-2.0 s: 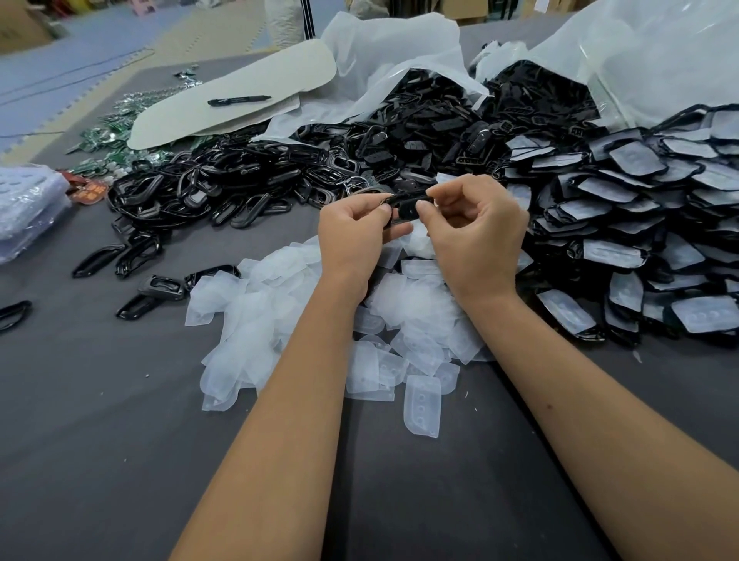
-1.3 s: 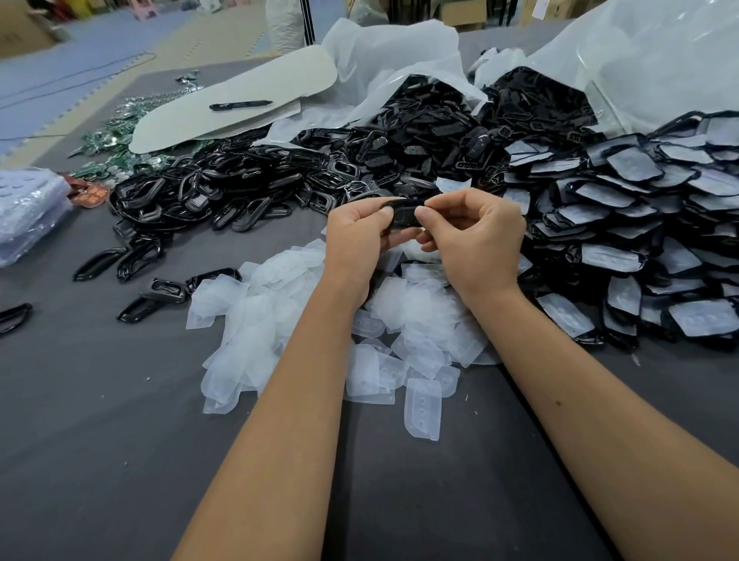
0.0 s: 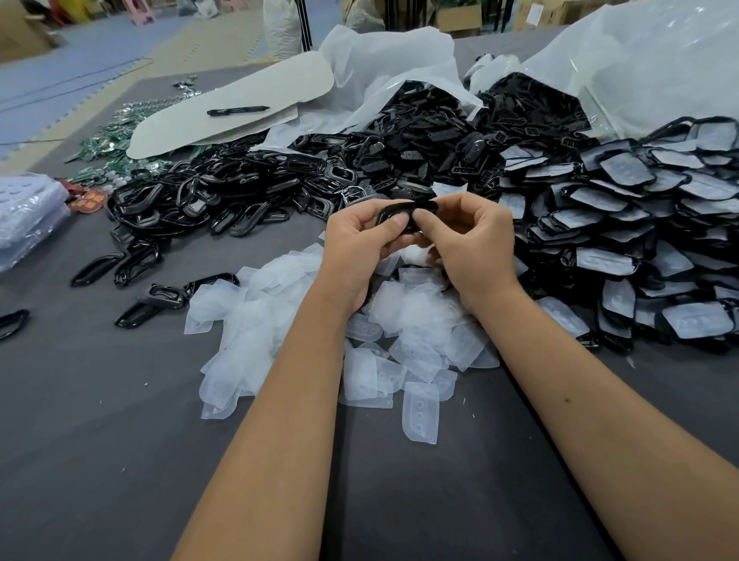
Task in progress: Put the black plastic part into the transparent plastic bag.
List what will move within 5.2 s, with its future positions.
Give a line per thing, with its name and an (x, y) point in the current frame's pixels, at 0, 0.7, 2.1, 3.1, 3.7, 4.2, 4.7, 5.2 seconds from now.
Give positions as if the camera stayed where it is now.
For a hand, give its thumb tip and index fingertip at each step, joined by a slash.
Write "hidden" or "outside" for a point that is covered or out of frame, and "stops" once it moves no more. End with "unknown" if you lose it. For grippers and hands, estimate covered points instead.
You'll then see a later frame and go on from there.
black plastic key fob shell: (406, 215) (404, 219) (371, 200) (388, 212) (397, 216) (399, 219) (410, 220) (412, 220)
translucent plastic sleeve: hidden hidden (398, 216) (426, 201) (422, 197) (409, 217) (413, 219) (414, 220)
left hand: (403, 222)/(411, 210) (400, 224)/(407, 206) (364, 211)/(365, 197) (377, 222)/(379, 209) (391, 222)/(394, 207) (383, 206)/(409, 208) (395, 220)/(412, 213) (405, 224)/(409, 213)
right hand: (417, 214)/(429, 215) (415, 223)/(419, 213) (381, 235)/(396, 221) (420, 220)/(423, 211) (431, 207)/(439, 211) (420, 212)/(429, 215) (426, 209)/(435, 222) (425, 213)/(436, 222)

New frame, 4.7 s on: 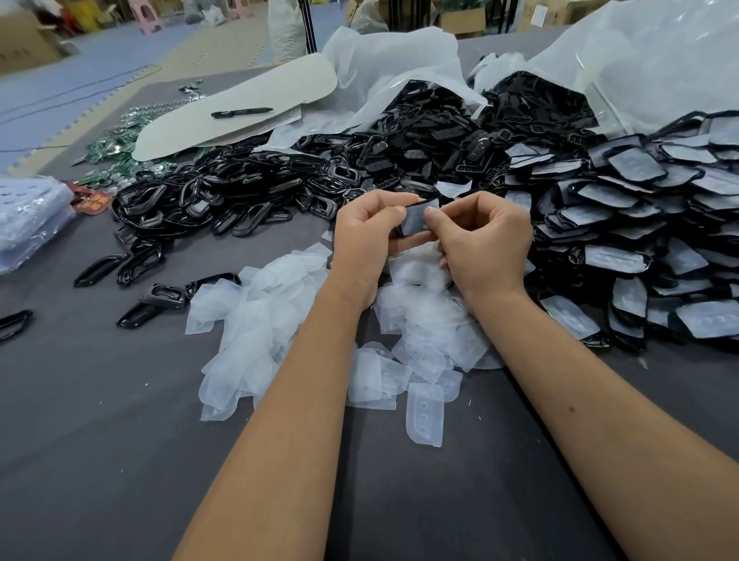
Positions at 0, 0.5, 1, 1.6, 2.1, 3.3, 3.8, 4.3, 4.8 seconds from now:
black plastic key fob shell: (413, 219) (415, 218) (414, 218) (416, 218) (415, 216) (404, 191) (406, 192) (408, 193) (411, 199)
left hand: (398, 218)/(415, 211) (409, 222)/(413, 211) (410, 225)/(412, 212) (405, 220)/(412, 209) (412, 226)/(411, 207) (389, 194)/(394, 198) (396, 197)/(404, 196) (400, 198)/(408, 197) (402, 202)/(413, 196)
right hand: (430, 207)/(439, 219) (429, 211)/(440, 220) (428, 211)/(441, 223) (427, 211)/(437, 212) (437, 208)/(435, 211) (415, 209)/(416, 210) (423, 214)/(425, 190) (422, 218)/(433, 191) (430, 209)/(431, 190)

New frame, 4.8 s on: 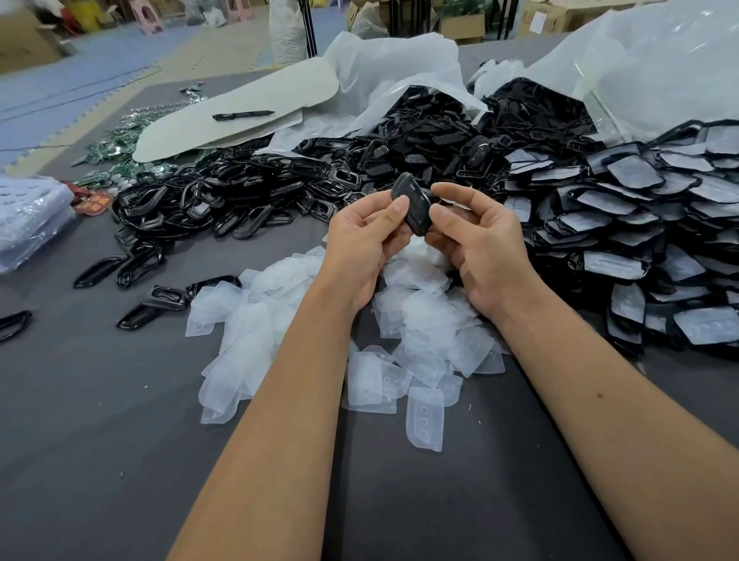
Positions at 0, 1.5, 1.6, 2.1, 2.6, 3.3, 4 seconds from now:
black plastic key fob shell: (412, 204) (591, 178) (566, 179) stops
translucent plastic sleeve: hidden (593, 174) (567, 175) stops
black plastic key fob shell: hidden hidden hidden hidden (285, 211) (286, 188) (363, 201)
left hand: (403, 207)/(413, 201) (549, 196)/(573, 170) (521, 196)/(545, 175) (274, 240)/(275, 211) (283, 215)/(276, 220) (284, 204)/(281, 185) (360, 224)/(358, 183)
right hand: (431, 214)/(432, 195) (639, 155)/(609, 156) (611, 156)/(580, 157) (377, 226)/(356, 228) (328, 234)/(326, 226) (403, 192)/(388, 199) (443, 187)/(439, 179)

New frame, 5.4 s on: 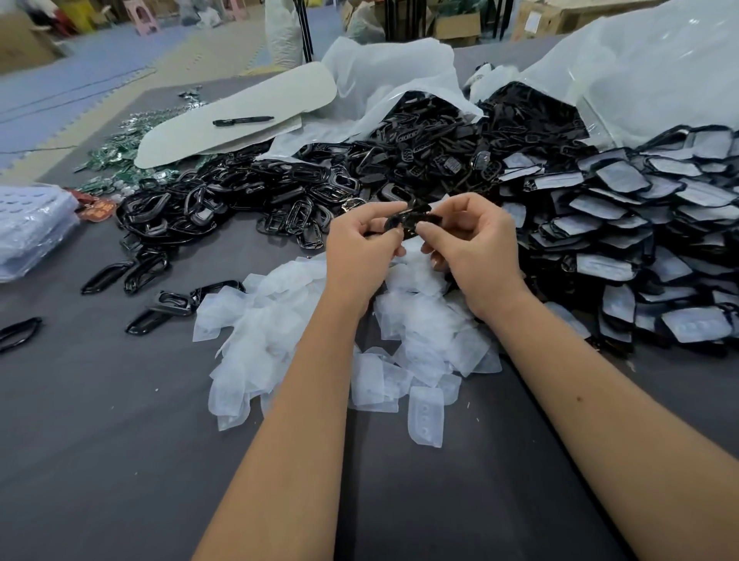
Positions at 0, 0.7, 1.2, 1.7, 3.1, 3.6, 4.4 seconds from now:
black plastic key fob shell: (406, 221) (406, 225) (411, 226) (406, 225) (415, 228) (377, 213) (382, 213)
left hand: (393, 236)/(404, 210) (383, 243)/(398, 214) (394, 239)/(400, 219) (396, 236)/(399, 217) (401, 231)/(406, 219) (369, 223)/(367, 207) (372, 227)/(372, 210)
right hand: (419, 228)/(432, 220) (420, 229)/(433, 219) (438, 221)/(436, 215) (426, 229)/(431, 222) (422, 232)/(424, 223) (373, 271)/(393, 251) (418, 226)/(440, 228)

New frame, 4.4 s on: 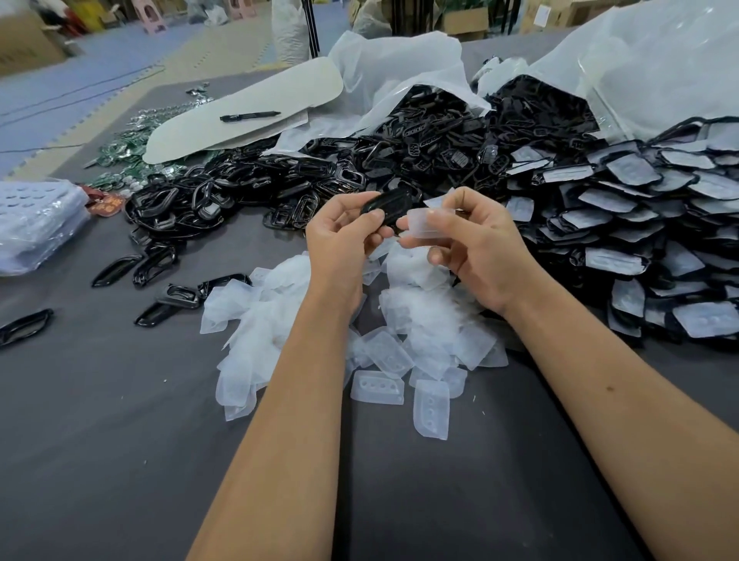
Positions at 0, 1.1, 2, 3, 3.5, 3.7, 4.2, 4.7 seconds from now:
black plastic key fob shell: (388, 206) (404, 216) (405, 215) (403, 217) (417, 223) (417, 223) (417, 217) (413, 225)
translucent plastic sleeve: (426, 223) (434, 206) (454, 205) (419, 218) (418, 228) stops
left hand: (378, 221)/(378, 203) (396, 229)/(401, 208) (391, 230)/(397, 208) (394, 232)/(404, 206) (408, 232)/(416, 215) (409, 230)/(412, 215) (409, 224)/(406, 213) (412, 232)/(413, 216)
right hand: (424, 219)/(447, 220) (428, 213)/(441, 224) (444, 207)/(453, 209) (431, 214)/(432, 213) (430, 216)/(444, 225) stops

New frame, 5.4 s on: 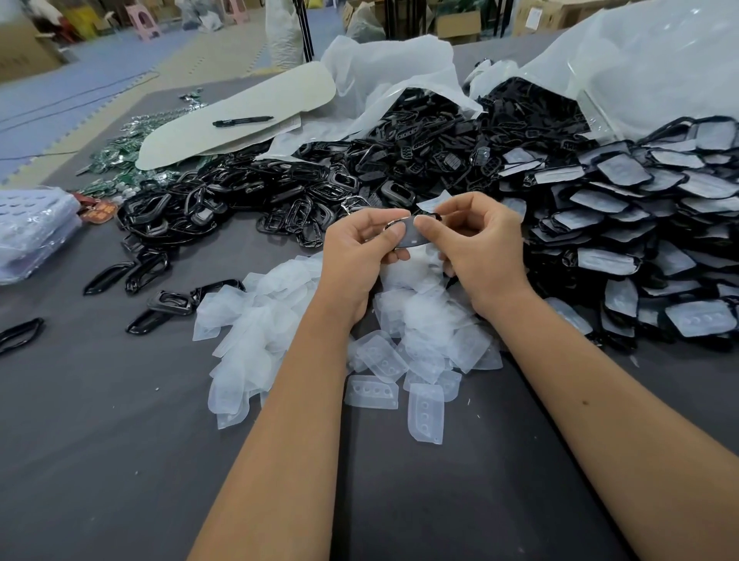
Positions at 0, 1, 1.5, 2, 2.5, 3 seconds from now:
black plastic key fob shell: (411, 228) (401, 224) (403, 207) (404, 214) (409, 220) (461, 187)
left hand: (399, 232)/(405, 222) (392, 237)/(391, 219) (396, 222)/(400, 211) (393, 221)/(397, 220) (400, 225)/(404, 222) (443, 203)/(452, 194)
right hand: (416, 220)/(436, 222) (419, 224)/(415, 209) (419, 218)/(415, 221) (422, 231)/(421, 207) (423, 231)/(420, 209) (476, 205)/(479, 179)

